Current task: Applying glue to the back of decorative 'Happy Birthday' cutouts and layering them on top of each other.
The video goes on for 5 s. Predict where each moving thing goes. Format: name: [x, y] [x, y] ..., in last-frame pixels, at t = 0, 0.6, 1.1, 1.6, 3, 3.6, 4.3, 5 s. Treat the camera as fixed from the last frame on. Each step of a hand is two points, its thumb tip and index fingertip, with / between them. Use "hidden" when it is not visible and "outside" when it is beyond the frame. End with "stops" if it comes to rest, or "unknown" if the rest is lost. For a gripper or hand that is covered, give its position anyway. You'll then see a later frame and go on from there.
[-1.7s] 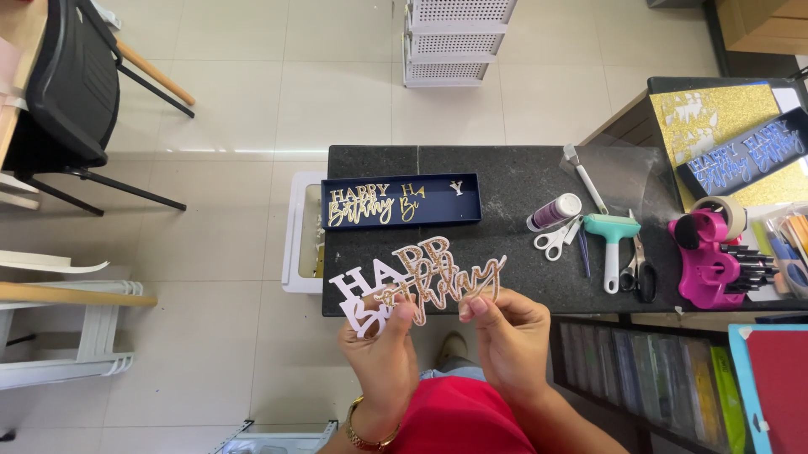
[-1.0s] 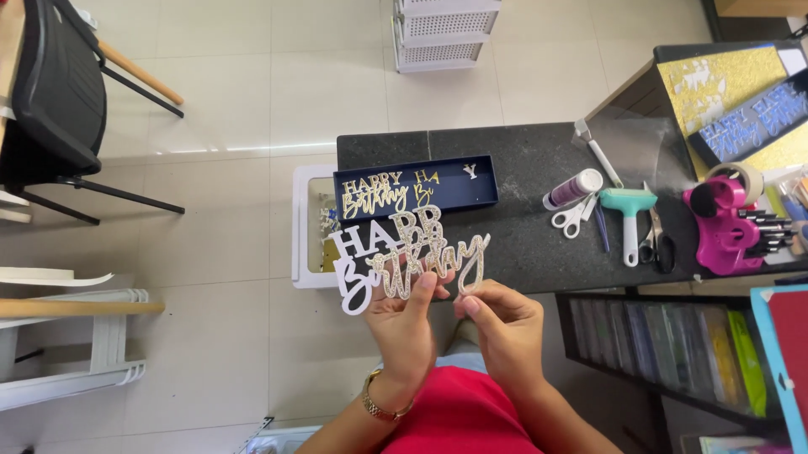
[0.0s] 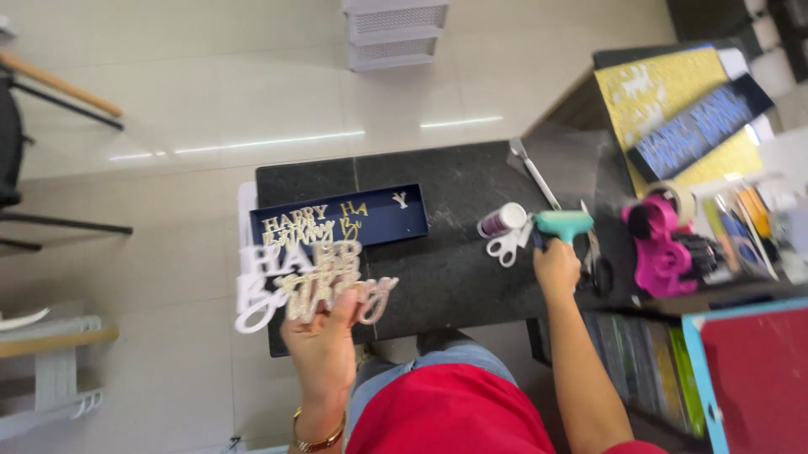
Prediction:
white and gold layered Happy Birthday cutout: [313, 284] [406, 271] [405, 247] [429, 257] [444, 246] [436, 282] stops
purple tweezers: [540, 241] [558, 264] [519, 245] [508, 229] [580, 245] [560, 275] [541, 260] [529, 268]
left hand: [353, 292]/[336, 269] [446, 273]/[442, 260] [447, 244]/[443, 233] [470, 252]/[452, 236] [463, 281]/[460, 238] [456, 289]/[461, 254] [456, 289]/[469, 257] [465, 313]/[468, 260]
right hand: [540, 251]/[546, 254] [569, 272]/[543, 272] [527, 259]/[529, 247] [517, 249]/[517, 237] [528, 292]/[521, 268] [485, 322]/[483, 307] [486, 329]/[487, 324] [485, 318]/[486, 320]

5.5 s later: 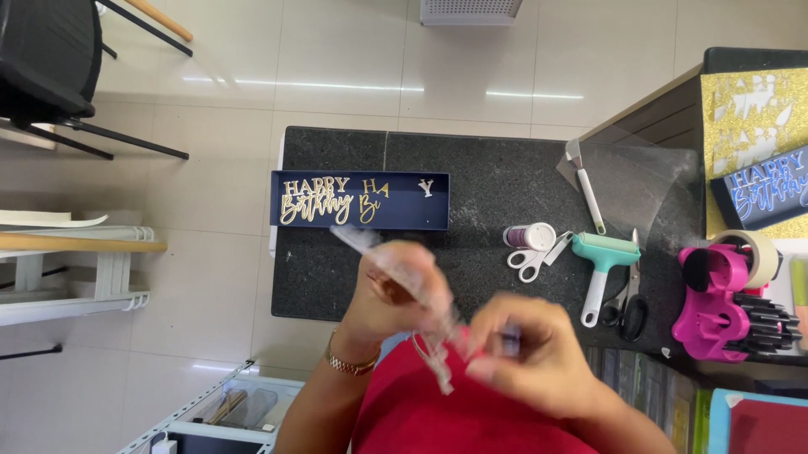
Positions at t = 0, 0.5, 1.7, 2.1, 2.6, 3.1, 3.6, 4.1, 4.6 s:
white and gold layered Happy Birthday cutout: [407, 296] [441, 263] [443, 295] [438, 287] [437, 281] [449, 281] [427, 305] [425, 309] [430, 288]
purple tweezers: [509, 338] [578, 260] [517, 300] [567, 319] [552, 280] [567, 272] [552, 339] [558, 303] [556, 286]
left hand: [440, 321]/[431, 261] [468, 272]/[472, 256] [471, 301]/[475, 275] [465, 289]/[468, 267] [463, 288]/[461, 267] [487, 313]/[490, 265] [482, 311]/[481, 290] [470, 303]/[468, 271] [470, 288]/[462, 263]
right hand: [467, 366]/[475, 354] [584, 270]/[577, 255] [525, 312]/[532, 295] [547, 323]/[558, 293] [530, 301]/[518, 282] [525, 286]/[535, 287] [567, 347]/[554, 328] [534, 325]/[525, 321] [535, 318]/[516, 295]

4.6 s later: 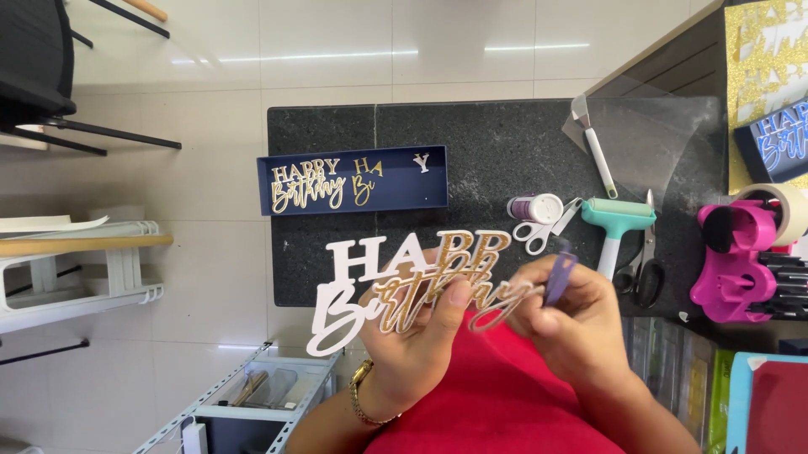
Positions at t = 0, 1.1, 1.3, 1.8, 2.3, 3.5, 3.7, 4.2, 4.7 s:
white and gold layered Happy Birthday cutout: [419, 289] [421, 277] [425, 275] [413, 258] [407, 257] [431, 255] stops
purple tweezers: [558, 279] [580, 250] [580, 249] [561, 249] [550, 241] [558, 222] [559, 222] [553, 222] [545, 233]
left hand: [462, 288]/[452, 260] [476, 290]/[447, 239] [482, 294]/[460, 247] [468, 266]/[434, 219] [463, 263]/[425, 224] [447, 271]/[427, 229] [446, 268]/[421, 221] [431, 256]/[447, 242] [450, 259]/[451, 252]
right hand: [535, 318]/[515, 288] [543, 273]/[531, 248] [526, 269]/[516, 249] [506, 248]/[505, 270] [499, 249]/[496, 252] [496, 243]/[509, 254] [495, 244]/[511, 258] [494, 245]/[503, 256] [482, 251]/[492, 257]

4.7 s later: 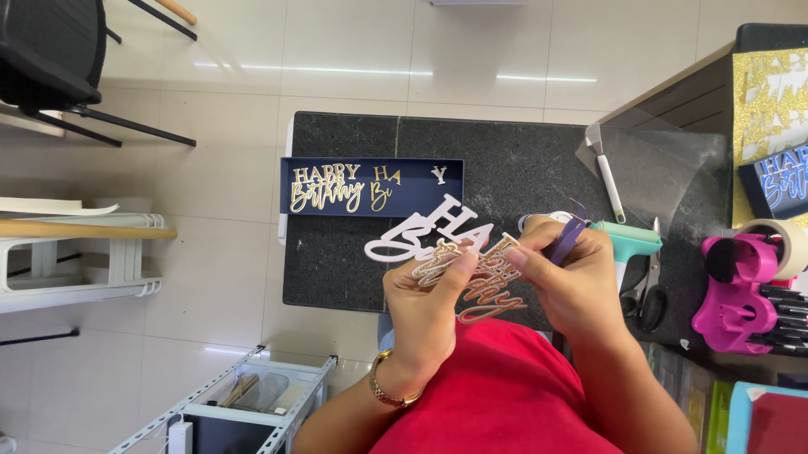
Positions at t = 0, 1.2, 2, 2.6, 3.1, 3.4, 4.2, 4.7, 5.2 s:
white and gold layered Happy Birthday cutout: [451, 256] [398, 263] [402, 264] [394, 260] stops
purple tweezers: [568, 238] [447, 253] [489, 260] stops
gold script 'Bi' cutout: [380, 197] [380, 197] [380, 197] [379, 196] [371, 196] [369, 195] [316, 251] [439, 258] [542, 295]
purple tacky glue bottle: [548, 219] [548, 219] [548, 219] [548, 219] [548, 219] [548, 219] [548, 219] [561, 211] [596, 216]
clear plastic glue cap: [521, 224] [521, 224] [521, 224] [521, 224] [521, 224] [521, 224] [521, 224] [517, 227] [544, 255]
left hand: [475, 258]/[475, 252] [379, 280]/[379, 250] [420, 301]/[424, 259] [425, 295]/[430, 264] [300, 297]/[298, 293] [288, 297]/[286, 282] [301, 237]/[319, 226] [434, 236]/[453, 242] [554, 286]/[568, 293]
right hand: [505, 253]/[515, 260] [441, 257]/[442, 244] [432, 240]/[431, 221] [384, 202]/[387, 192] [372, 196]/[379, 191] [374, 198]/[378, 198] [464, 251]/[498, 256] [527, 206]/[537, 209] [570, 235]/[561, 219]

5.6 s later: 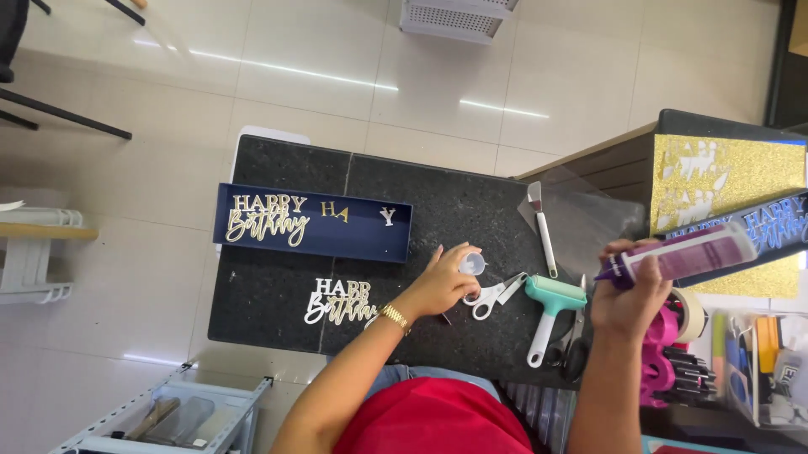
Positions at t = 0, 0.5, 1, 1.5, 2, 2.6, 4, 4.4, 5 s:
gold script 'Bi' cutout: [472, 319] [457, 273] [380, 302] [294, 381] [216, 414] [210, 426] [192, 441] [198, 440] [172, 405]
purple tacky glue bottle: [682, 256] [640, 291] [522, 374] [443, 453] outside outside outside outside [310, 447]
left hand: [477, 286]/[474, 299] [448, 261]/[468, 253] [384, 306]/[395, 264] [295, 391]/[312, 314] [239, 421]/[235, 340] [232, 430]/[230, 348] [240, 449]/[180, 367] [239, 448]/[187, 366] [196, 407]/[143, 321]
right hand: [642, 255]/[643, 248] [638, 307]/[602, 274] [468, 381]/[498, 334] [380, 436]/[445, 416] [356, 443]/[400, 420] outside outside/[367, 440] outside/[390, 442] outside/[266, 414]

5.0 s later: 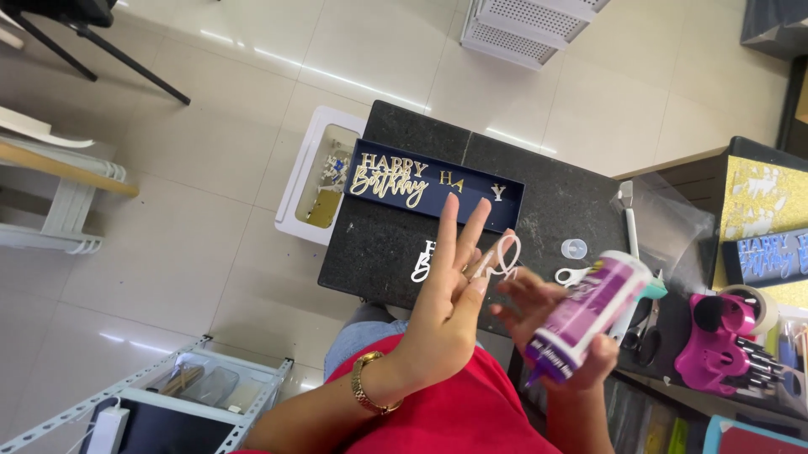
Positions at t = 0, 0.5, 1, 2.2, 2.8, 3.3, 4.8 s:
gold script 'Bi' cutout: [499, 260] [500, 267] [486, 279] [518, 325] [517, 326] [513, 323] [532, 334]
purple tacky glue bottle: [587, 317] [568, 315] [561, 322] [655, 402] [661, 402] [667, 408] [681, 388]
left hand: [483, 277]/[451, 197] [477, 267]/[506, 222] [470, 283]/[512, 275] [517, 355]/[543, 300] [519, 356]/[543, 299] [513, 347]/[538, 294] [533, 361]/[559, 305]
right hand: [596, 343]/[540, 290] [573, 343]/[509, 278] [574, 352]/[495, 291] [608, 428]/[623, 345] [606, 411]/[640, 349] [610, 418]/[643, 353] [639, 418]/[712, 358]

